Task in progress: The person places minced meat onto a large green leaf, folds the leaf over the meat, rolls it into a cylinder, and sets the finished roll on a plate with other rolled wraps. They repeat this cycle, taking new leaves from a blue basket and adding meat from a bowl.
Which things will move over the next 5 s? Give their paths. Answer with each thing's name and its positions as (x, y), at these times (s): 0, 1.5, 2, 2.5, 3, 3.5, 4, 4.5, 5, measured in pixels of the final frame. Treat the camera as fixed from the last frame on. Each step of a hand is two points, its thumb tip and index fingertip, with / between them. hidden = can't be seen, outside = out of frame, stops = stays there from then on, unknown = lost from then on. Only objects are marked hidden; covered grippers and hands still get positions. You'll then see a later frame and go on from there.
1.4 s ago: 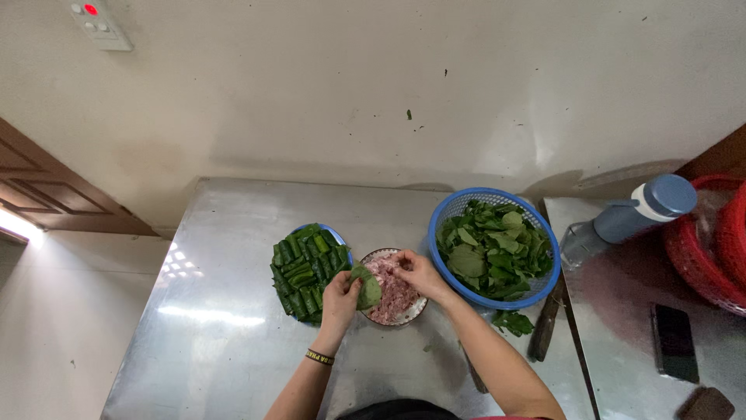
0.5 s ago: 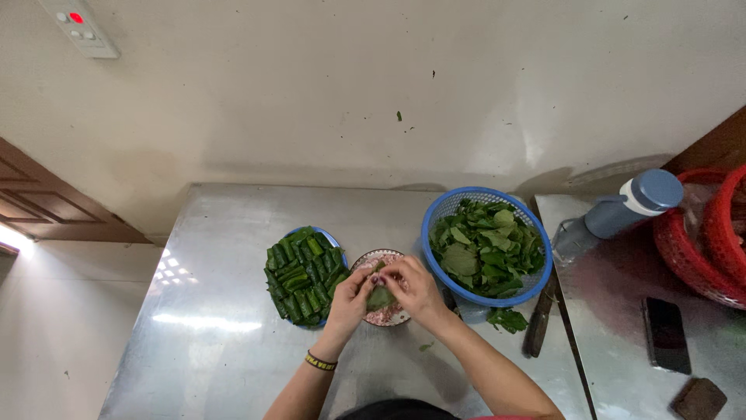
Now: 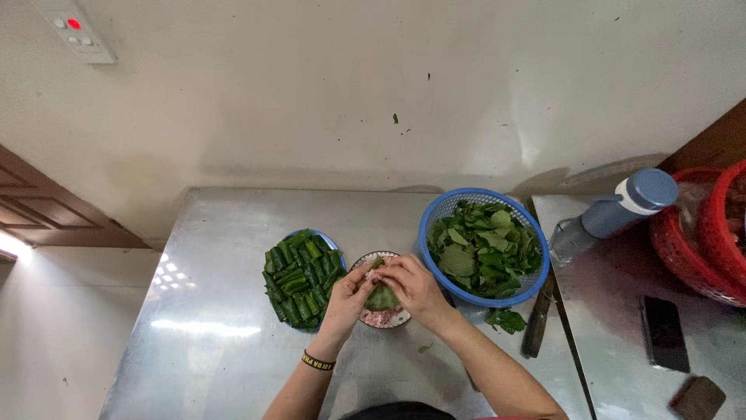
large green leaf wrap: (380, 294) (378, 302) (374, 300) (375, 297) (368, 292) (377, 300) (380, 298) (361, 291) (370, 296)
portion of minced meat: (373, 276) (369, 284) (370, 281) (370, 282) (362, 277) (372, 282) (374, 281) (351, 276) (363, 278)
left hand: (374, 280)/(376, 263) (371, 289)/(377, 272) (373, 289)/(374, 273) (372, 290)/(373, 275) (363, 282)/(365, 270) (372, 286)/(376, 278) (374, 286)/(379, 275) (356, 286)/(356, 269) (362, 291)/(366, 271)
right hand: (384, 281)/(376, 269) (385, 294)/(379, 281) (392, 290)/(394, 286) (390, 289)/(390, 282) (387, 283)/(392, 279) (386, 286)/(386, 272) (398, 283)/(389, 276) (399, 289)/(401, 279) (392, 279)/(390, 275)

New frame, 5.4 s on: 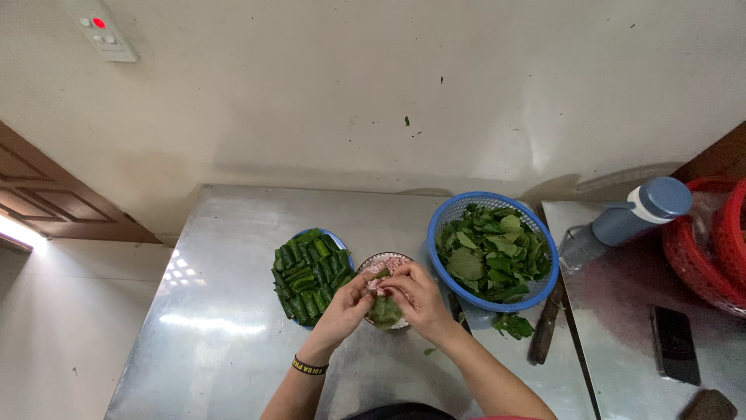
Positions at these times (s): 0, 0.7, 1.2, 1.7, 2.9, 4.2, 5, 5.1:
large green leaf wrap: (384, 304) (385, 301) (386, 301) (385, 310) (418, 285) (401, 301) (341, 264) (341, 260)
left hand: (373, 296)/(383, 275) (373, 288)/(379, 275) (378, 286)/(381, 274) (380, 297)/(384, 283) (409, 295)/(404, 291) (392, 297)/(401, 299) (341, 270)/(344, 265) (338, 271)/(341, 267)
right hand: (388, 292)/(384, 284) (406, 297)/(399, 280) (411, 299)/(410, 270) (395, 303)/(384, 291) (422, 292)/(419, 284) (408, 331)/(403, 311) stops

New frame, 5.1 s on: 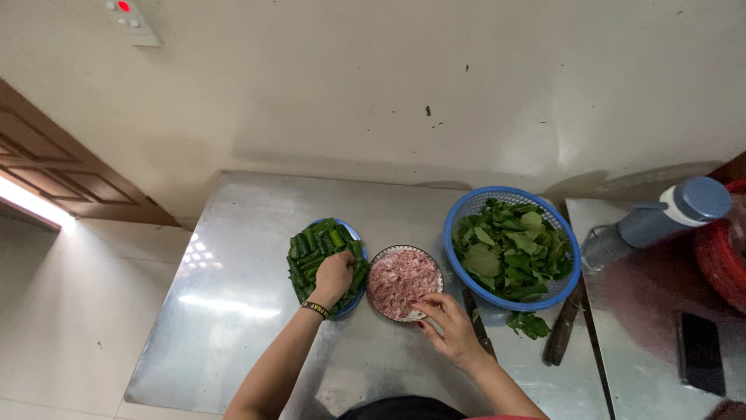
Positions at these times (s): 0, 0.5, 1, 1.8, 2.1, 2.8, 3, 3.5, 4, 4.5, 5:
large green leaf wrap: hidden hidden hidden hidden hidden hidden hidden (470, 210) (443, 265) (421, 286) (424, 295)
left hand: (352, 262)/(355, 257) (355, 273)/(353, 247) (356, 274)/(352, 249) (373, 283)/(370, 260) (374, 282)/(372, 260) (372, 281)/(371, 260) (373, 282)/(372, 262) (371, 280)/(370, 261) (427, 274)/(442, 268) (408, 275)/(416, 271) (411, 284)/(424, 290)
right hand: (421, 326)/(415, 305) (416, 325)/(411, 308) (497, 260)/(494, 249) (500, 225)/(501, 218) (531, 234)/(529, 220) (502, 222)/(502, 213) (490, 218)/(490, 199) (477, 198)/(482, 197) (461, 264)/(459, 258) (437, 315)/(434, 298) (434, 298)/(442, 283)

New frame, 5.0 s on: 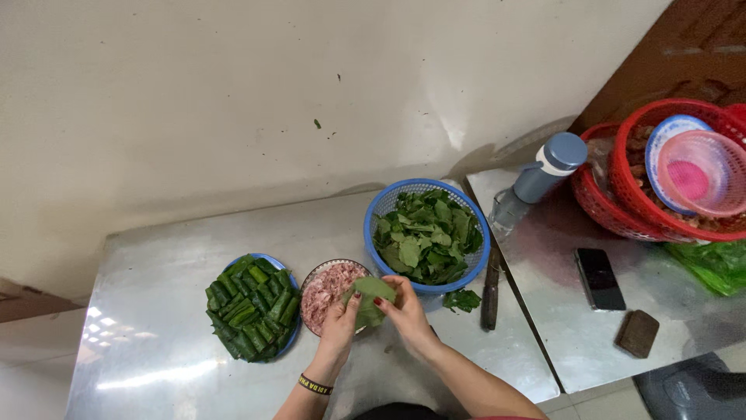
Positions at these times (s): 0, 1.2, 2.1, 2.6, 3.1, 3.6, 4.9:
large green leaf wrap: (371, 300) (354, 298) (349, 295) (344, 296) (376, 297) (354, 291) (349, 293)
small green leaf piece: hidden hidden hidden (446, 208) (390, 241) (350, 284) (344, 287)
left hand: (356, 293)/(371, 294) (341, 294)/(350, 289) (335, 291)/(342, 285) (330, 292)/(338, 285) (363, 292)/(371, 287) (330, 290)/(348, 278) (340, 291)/(344, 274)
right hand: (380, 301)/(384, 283) (435, 233)/(442, 232) (439, 238)/(431, 221) (437, 210)/(443, 203) (399, 242)/(393, 232) (373, 306)/(361, 295) (357, 297)/(350, 274)

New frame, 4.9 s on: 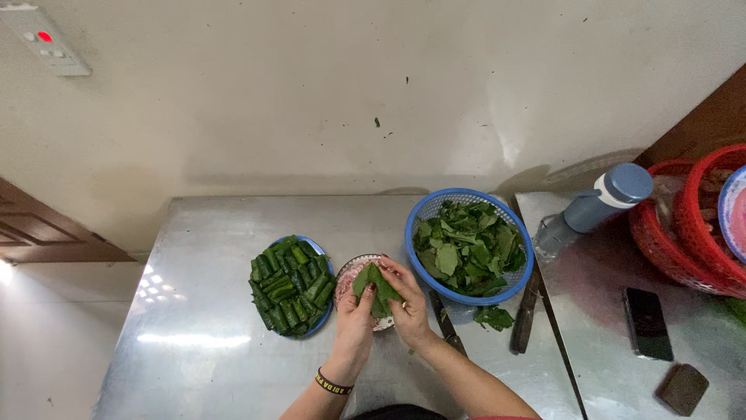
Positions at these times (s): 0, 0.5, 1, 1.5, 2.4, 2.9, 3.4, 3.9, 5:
large green leaf wrap: (378, 291) (356, 281) (363, 281) (329, 288) (361, 310) (363, 307) (347, 305) (369, 316) (344, 304)
small green leaf piece: (374, 283) (354, 277) (360, 275) (326, 281) (358, 301) hidden hidden hidden hidden
portion of minced meat: hidden hidden hidden (365, 280) (360, 296) (359, 287) (345, 291) (364, 300) (339, 290)
left hand: (369, 287)/(375, 271) (359, 282)/(364, 272) (363, 279)/(366, 267) (329, 282)/(332, 273) (363, 302)/(365, 285) (362, 292)/(365, 276) (345, 296)/(351, 283) (370, 308)/(372, 296) (344, 296)/(347, 288)
right hand: (385, 295)/(382, 271) (365, 305)/(366, 266) (365, 265)/(359, 258) (366, 297)/(358, 277) (367, 298)/(367, 298) (370, 299)/(362, 286) (380, 309)/(381, 300) (370, 297)/(370, 293) (372, 335)/(370, 319)

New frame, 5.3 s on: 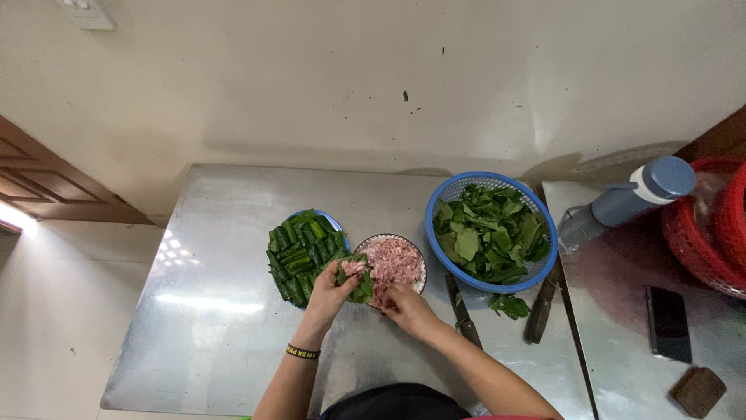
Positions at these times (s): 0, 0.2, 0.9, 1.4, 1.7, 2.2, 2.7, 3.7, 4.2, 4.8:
large green leaf wrap: (357, 281) (364, 285) (383, 297) (383, 296) (380, 293) (394, 275) (408, 275) (399, 279) (351, 263) (333, 241)
portion of minced meat: (353, 267) (362, 271) (378, 275) (382, 276) (380, 276) hidden hidden hidden hidden hidden
left hand: (358, 277)/(359, 265) (364, 282)/(364, 267) (380, 285)/(385, 272) (379, 282)/(383, 269) (378, 279)/(381, 267) (390, 290)/(389, 268) (407, 281)/(403, 276) (396, 278)/(404, 278) (352, 267)/(353, 251) (328, 242)/(335, 238)
right hand: (384, 312)/(386, 303) (394, 284)/(394, 279) (392, 286)/(386, 272) (399, 274)/(388, 269) (399, 284)/(382, 269) (397, 279)/(392, 269) (419, 278)/(417, 274) (404, 307)/(402, 294) (387, 327)/(380, 305) (394, 321)/(387, 302)

